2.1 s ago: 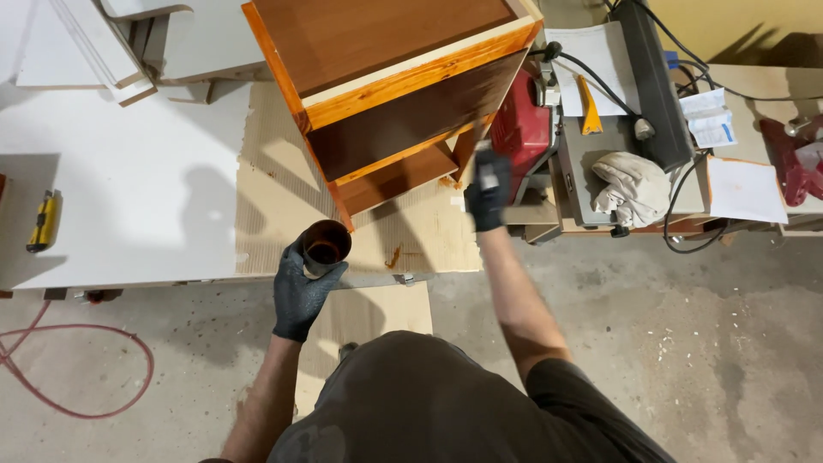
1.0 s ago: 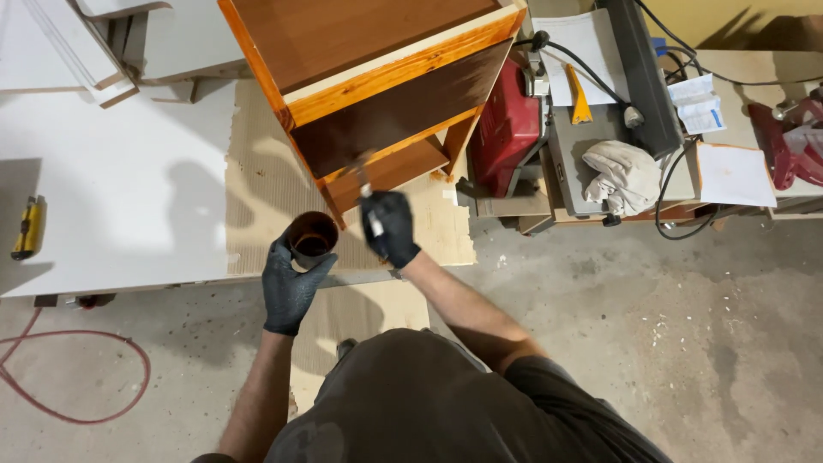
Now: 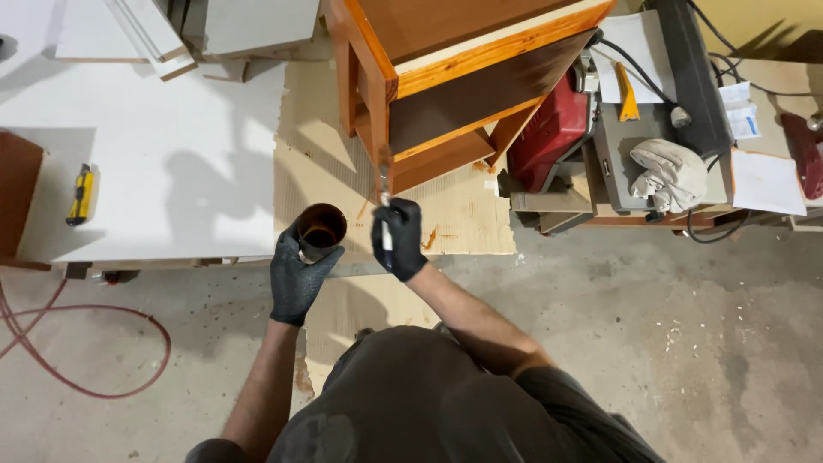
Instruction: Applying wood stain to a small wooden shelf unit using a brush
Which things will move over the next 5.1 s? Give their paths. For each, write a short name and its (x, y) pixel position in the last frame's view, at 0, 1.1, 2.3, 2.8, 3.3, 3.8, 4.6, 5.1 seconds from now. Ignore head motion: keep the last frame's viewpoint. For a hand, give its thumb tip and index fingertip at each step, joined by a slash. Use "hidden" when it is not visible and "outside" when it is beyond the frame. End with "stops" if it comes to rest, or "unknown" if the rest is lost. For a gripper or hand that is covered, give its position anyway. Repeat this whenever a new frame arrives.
dark can of wood stain: (320, 230) (352, 234) (432, 208) (436, 199) (442, 198) (446, 196) (438, 192) (439, 196)
paintbrush with white and blue handle: (385, 199) (547, 104) (626, 88) (523, 122) (529, 112) (497, 134) (487, 144) (599, 104)
left hand: (342, 250)/(306, 222) (374, 258)/(343, 222) (455, 226)/(423, 196) (460, 219)/(426, 190) (466, 218)/(434, 186) (470, 210)/(436, 181) (463, 210)/(428, 180) (461, 211)/(428, 183)
right hand: (376, 212)/(390, 220) (540, 108)/(539, 105) (632, 79)/(624, 78) (529, 126)/(536, 119) (527, 118)/(524, 118) (491, 133)/(494, 138) (479, 159)/(481, 147) (574, 117)/(581, 105)

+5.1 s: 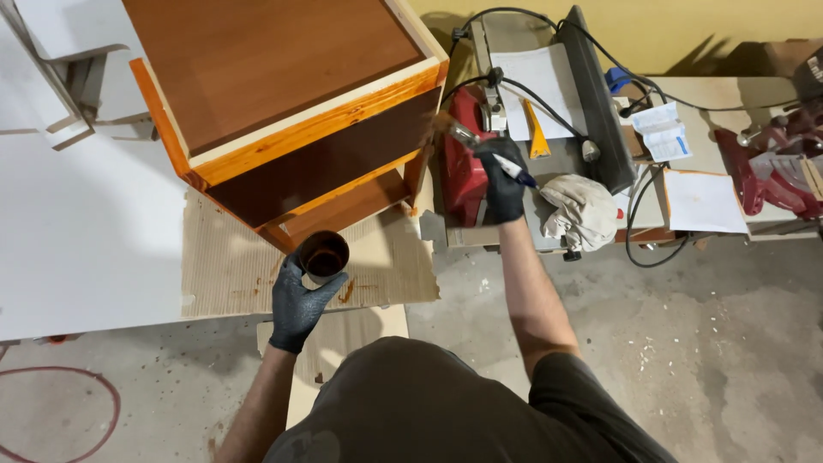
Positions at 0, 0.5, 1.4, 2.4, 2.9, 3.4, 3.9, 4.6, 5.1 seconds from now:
dark can of wood stain: (323, 258) (324, 259) (328, 258) (330, 258) (330, 256) (329, 256) (332, 259) (334, 260) (339, 282)
paintbrush with white and blue handle: (484, 150) (487, 149) (459, 160) (481, 159) (474, 170) (464, 151) (518, 120) (502, 123) (461, 253)
left hand: (346, 273)/(313, 244) (348, 274)/(316, 243) (351, 276)/(319, 247) (353, 275)/(320, 246) (353, 274)/(320, 246) (354, 275)/(321, 246) (354, 279)/(322, 247) (357, 278)/(326, 247) (360, 294)/(329, 268)
right hand: (462, 164)/(465, 152) (479, 151)/(482, 146) (458, 147)/(460, 143) (475, 160)/(478, 159) (470, 168)/(472, 164) (461, 155)/(464, 151) (506, 119)/(508, 117) (500, 125)/(499, 123) (482, 254)/(476, 255)

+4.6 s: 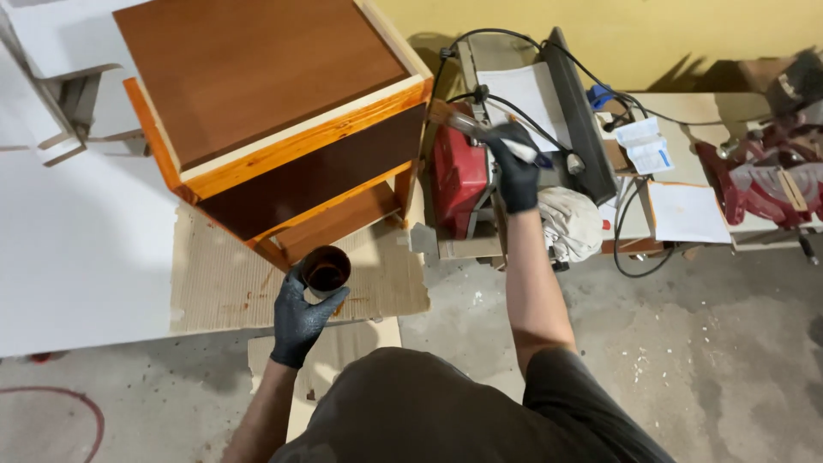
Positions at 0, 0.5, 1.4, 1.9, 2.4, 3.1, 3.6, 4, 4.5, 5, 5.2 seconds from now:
dark can of wood stain: (325, 271) (324, 293) (196, 289) (193, 283) (182, 285) stops
paintbrush with white and blue handle: (489, 135) (444, 263) (180, 300) (191, 289) (189, 290) (179, 290) (192, 290) stops
small wooden shelf unit: (284, 123) (284, 123) (284, 123) (284, 123) (284, 123) (284, 123) (284, 123) (284, 123) (278, 103) (281, 89) (278, 88)
left hand: (349, 289)/(318, 258) (351, 305)/(320, 280) (238, 297)/(217, 283) (235, 298)/(219, 280) (226, 297)/(210, 279) (220, 299)/(202, 276) (217, 303)/(196, 276) (120, 267)/(93, 245) outside outside/(210, 8) outside/(216, 3)
right hand: (486, 137)/(485, 135) (472, 263)/(467, 265) (253, 297)/(240, 287) (259, 296)/(249, 288) (261, 296)/(252, 297) (256, 297)/(248, 305) (280, 306)/(265, 304) (393, 239)/(362, 231) (395, 149)/(374, 155) (392, 120)/(372, 120) (396, 153)/(376, 151)

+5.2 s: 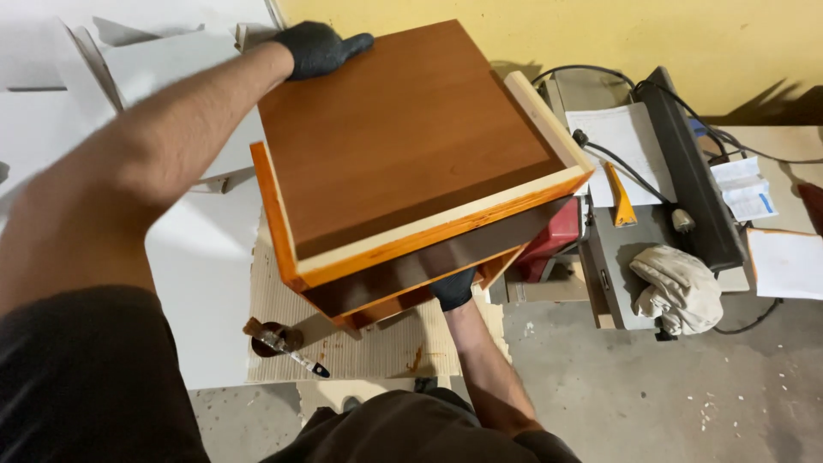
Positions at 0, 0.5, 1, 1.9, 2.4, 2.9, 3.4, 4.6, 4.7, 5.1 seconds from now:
dark can of wood stain: (271, 340) (271, 340) (271, 340) (285, 338) (335, 429) outside outside outside outside outside
paintbrush with white and blue handle: (285, 350) (285, 350) (285, 350) (286, 355) outside outside outside outside outside outside
small wooden shelf unit: (414, 174) (401, 188) (385, 295) stops
left hand: (375, 37)/(329, 66) (406, 57)/(354, 88) unknown
right hand: (486, 206)/(465, 203) (472, 231)/(453, 220) (413, 325)/(402, 321) (328, 359)/(328, 356) (480, 450)/(479, 449) outside outside outside outside outside

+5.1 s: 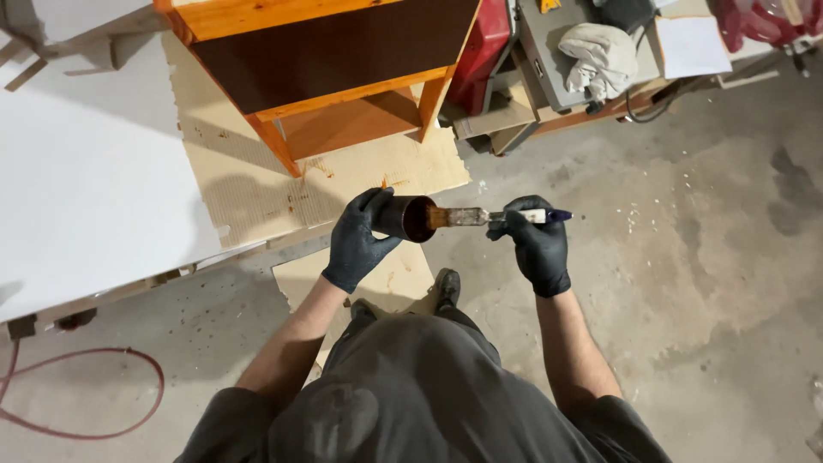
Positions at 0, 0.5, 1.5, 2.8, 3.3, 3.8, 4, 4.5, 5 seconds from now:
dark can of wood stain: (408, 217) (441, 190) (426, 185) (417, 174) (411, 173) (410, 169) stops
paintbrush with white and blue handle: (496, 217) (547, 155) (517, 43) outside (512, 35) (510, 36) (528, 12) (526, 4) (523, 34)
left hand: (404, 236)/(391, 191) (458, 203)/(422, 174) (450, 199)/(407, 175) (441, 189)/(402, 163) (435, 187)/(396, 160) (434, 184)/(395, 157) stops
right hand: (503, 214)/(507, 211) (550, 155)/(553, 153) (524, 65)/(519, 49) (523, 15)/outside (519, 60)/(513, 44) (524, 47)/(515, 34) (525, 42)/(518, 34) (530, 26)/(523, 13) (529, 57)/(524, 43)

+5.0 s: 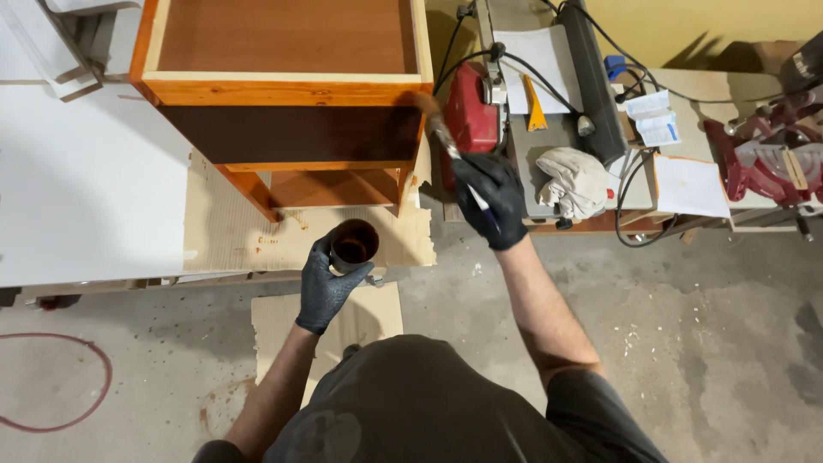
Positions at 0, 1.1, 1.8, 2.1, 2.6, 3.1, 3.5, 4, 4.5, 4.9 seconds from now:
dark can of wood stain: (352, 246) (341, 249) (337, 254) (335, 254) (301, 236) (294, 231) stops
paintbrush with white and blue handle: (457, 157) (438, 160) (447, 223) (452, 203) (435, 213) (419, 230) (416, 232) (416, 237) (438, 208) (438, 197)
left hand: (370, 266)/(340, 232) (362, 267)/(329, 238) (361, 272)/(328, 244) (356, 278)/(329, 246) (308, 263)/(301, 221) (300, 261)/(296, 218) stops
right hand: (461, 176)/(455, 165) (429, 185)/(428, 173) (444, 225)/(444, 223) (452, 201)/(452, 205) (432, 203)/(434, 204) (422, 229)/(426, 230) (418, 235)/(420, 234) (416, 242)/(417, 241) (438, 200)/(433, 207) (440, 190)/(439, 198)

